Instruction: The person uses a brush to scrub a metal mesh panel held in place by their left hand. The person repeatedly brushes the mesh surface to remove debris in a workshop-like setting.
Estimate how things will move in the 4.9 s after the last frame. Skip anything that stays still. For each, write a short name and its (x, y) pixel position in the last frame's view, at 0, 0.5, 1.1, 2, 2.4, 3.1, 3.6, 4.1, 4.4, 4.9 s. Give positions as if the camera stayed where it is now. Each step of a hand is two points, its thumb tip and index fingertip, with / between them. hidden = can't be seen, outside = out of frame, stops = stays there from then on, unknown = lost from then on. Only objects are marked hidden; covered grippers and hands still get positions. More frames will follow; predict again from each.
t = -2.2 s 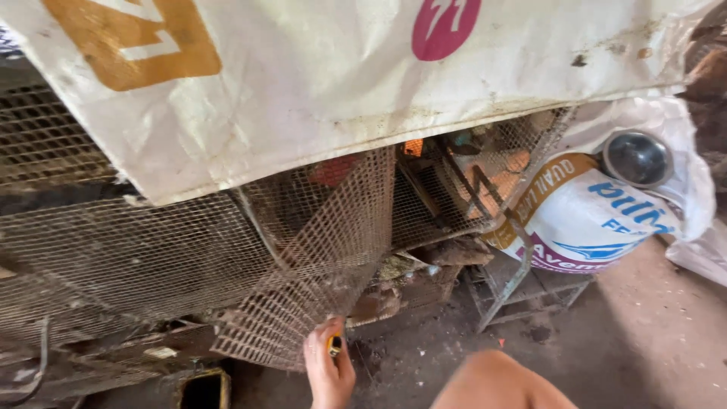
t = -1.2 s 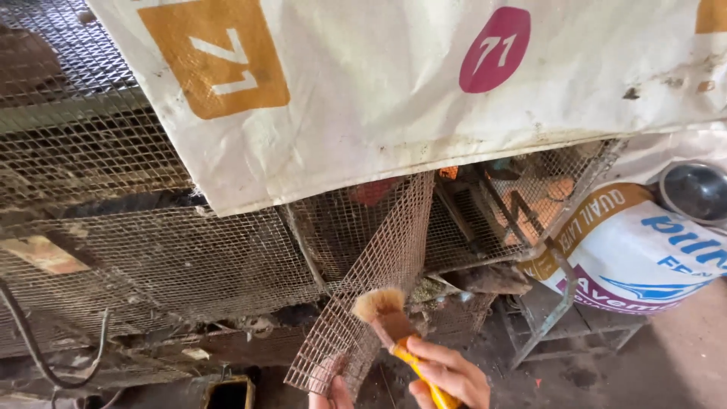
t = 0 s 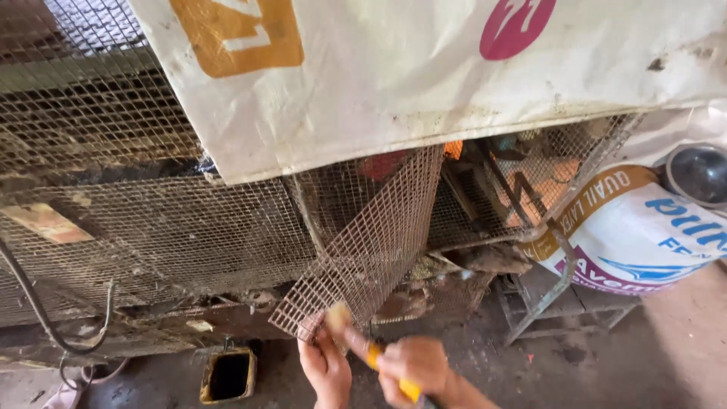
yellow-handled paintbrush: (375, 357) (362, 362) (370, 349) (426, 292) (388, 330) (399, 325) (442, 255) (439, 256) (419, 282) (412, 313)
left hand: (322, 335)/(314, 318) (319, 332)/(311, 318) (309, 320)/(300, 304) (302, 310)/(299, 298) (319, 329)/(305, 314) (328, 335)/(309, 319) (316, 325)/(299, 308) (312, 322)/(294, 306) (309, 318)/(300, 303) (320, 328)/(308, 313)
right hand: (388, 362)/(385, 355) (375, 378)/(380, 372) (382, 356)/(384, 360) (422, 301)/(419, 296) (389, 350)/(386, 352) (398, 343)/(402, 338) (438, 274)/(437, 266) (441, 272)/(443, 264) (421, 292)/(419, 287) (421, 329)/(424, 323)

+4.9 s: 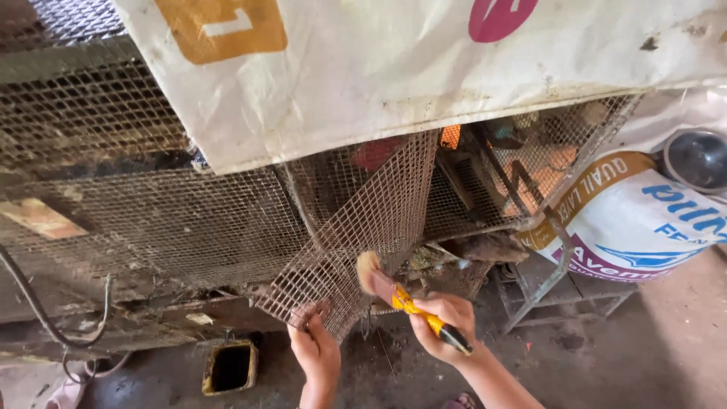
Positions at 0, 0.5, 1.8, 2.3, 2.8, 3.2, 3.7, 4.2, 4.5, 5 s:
yellow-handled paintbrush: (403, 301) (413, 331) outside (623, 309) (679, 254) outside (695, 245) (671, 257) (632, 255) (631, 262)
wire mesh door panel: (363, 235) (375, 241) (535, 224) (569, 207) (597, 185) (604, 172) (600, 168) (612, 162) stops
left hand: (315, 318)/(303, 303) (340, 342)/(323, 320) (672, 274)/(627, 256) (710, 228)/(662, 220) (721, 166)/(683, 170) (714, 149)/(673, 154) (703, 141)/(670, 146) (707, 136)/(673, 139) (710, 138)/(672, 141) (709, 143)/(674, 144)
right hand: (413, 316)/(415, 311) (437, 349)/(426, 329) outside (644, 315)/(640, 324) (685, 277)/(686, 274) outside (709, 256)/(704, 253) (690, 264)/(683, 262) (645, 247)/(641, 258) (640, 257)/(639, 269)

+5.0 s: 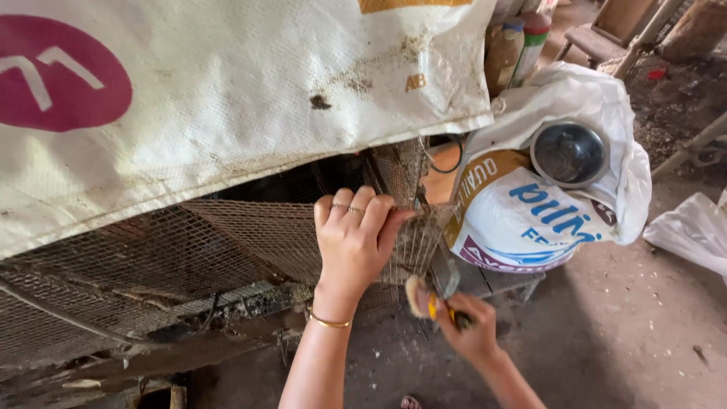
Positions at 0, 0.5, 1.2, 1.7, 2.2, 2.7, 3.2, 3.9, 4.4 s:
yellow-handled paintbrush: (435, 307) (460, 297) (450, 309) (446, 304) (433, 308) (455, 289) (486, 275) (469, 234) (382, 258)
left hand: (412, 211)/(388, 210) (412, 221)/(387, 221) (410, 213)/(387, 215) (409, 208)/(387, 210) (412, 210)/(390, 212) (410, 210)/(388, 211) (394, 205)/(384, 183) (332, 179)/(322, 181) (328, 179)/(320, 183)
right hand: (441, 301)/(445, 313) (474, 304)/(478, 315) (459, 314)/(462, 329) (450, 301)/(458, 314) (440, 323)/(446, 313) (470, 319)/(476, 305) (490, 306)/(504, 292) (457, 256)/(461, 262) (381, 288)/(385, 282)

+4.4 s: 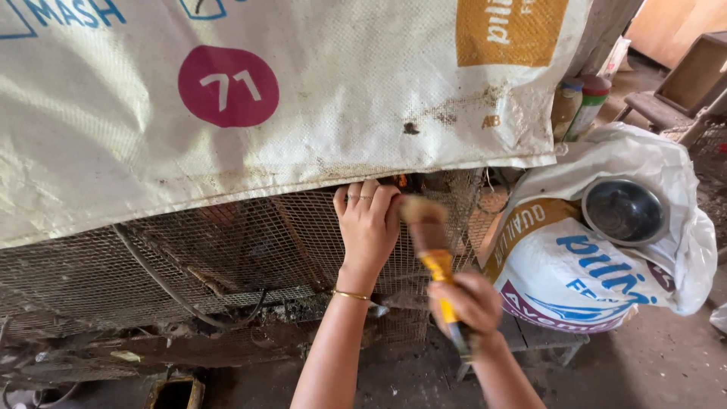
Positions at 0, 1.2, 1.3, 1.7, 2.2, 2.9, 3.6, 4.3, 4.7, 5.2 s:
yellow-handled paintbrush: (438, 267) (515, 261) (570, 268) (581, 264) (529, 283) (458, 266) (437, 251) (506, 252) (473, 259) (410, 255)
wire mesh door panel: (377, 242) (377, 247) (377, 249) (376, 249) (354, 251) (347, 247) (351, 232) stops
left hand: (403, 191)/(395, 194) (402, 200)/(393, 202) (403, 197)/(392, 199) (400, 196)/(393, 195) (348, 199)/(343, 203) (358, 197)/(346, 200) (353, 188)/(347, 175) (353, 188)/(347, 179) (357, 194)/(346, 193) (356, 192)/(345, 195)
right hand: (434, 294)/(440, 288) (523, 290)/(531, 289) (567, 294)/(573, 298) (574, 287)/(578, 289) (556, 317)/(562, 306) (479, 286)/(476, 279) (447, 274)/(450, 266) (511, 276)/(517, 271) (469, 284)/(482, 273) (419, 270)/(420, 263)

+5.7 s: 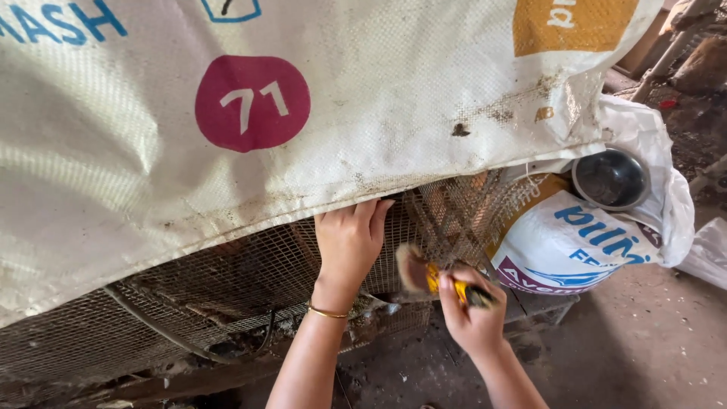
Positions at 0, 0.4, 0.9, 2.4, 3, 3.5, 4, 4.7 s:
yellow-handled paintbrush: (437, 278) (423, 279) (413, 284) (530, 267) (540, 267) (581, 275) (513, 333) outside
wire mesh door panel: (386, 248) (386, 249) (386, 242) (398, 243) (404, 242) (428, 272) (367, 318) (296, 401)
left hand: (389, 200)/(378, 201) (389, 201)/(378, 205) (389, 200)/(376, 195) (390, 199)/(377, 184) (391, 200)/(378, 194) (388, 226)/(379, 219) (436, 360)/(370, 298) outside
right hand: (447, 279)/(445, 281) (429, 289)/(428, 284) (415, 287)/(416, 289) (539, 274)/(540, 274) (557, 262)/(556, 266) (617, 270)/(603, 280) (536, 330)/(525, 325) outside

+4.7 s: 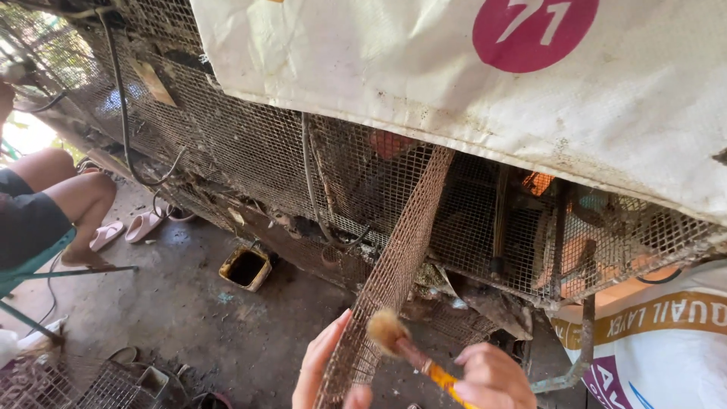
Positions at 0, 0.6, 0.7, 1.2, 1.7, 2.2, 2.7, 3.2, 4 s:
yellow-handled paintbrush: (437, 374) (399, 296) (406, 300) (396, 268) (382, 293) (322, 330) (301, 331) (300, 342) (333, 324)
wire mesh door panel: (392, 273) (357, 255) (353, 250) (341, 234) (343, 233) (346, 233) stops
left hand: (362, 389)/(340, 326) (274, 309)/(284, 323) (267, 296)/(275, 285) (253, 262)/(265, 265) (257, 263)/(267, 255) (263, 277)/(271, 270) (265, 276)/(276, 289) (264, 277)/(271, 264) (264, 263)/(279, 254)
right hand: (452, 403)/(452, 384) (410, 308)/(407, 307) (414, 300)/(413, 302) (404, 277)/(404, 274) (385, 293)/(386, 295) (324, 348)/(325, 340) (306, 342)/(307, 346) (311, 351)/(307, 358) (340, 333)/(342, 343)

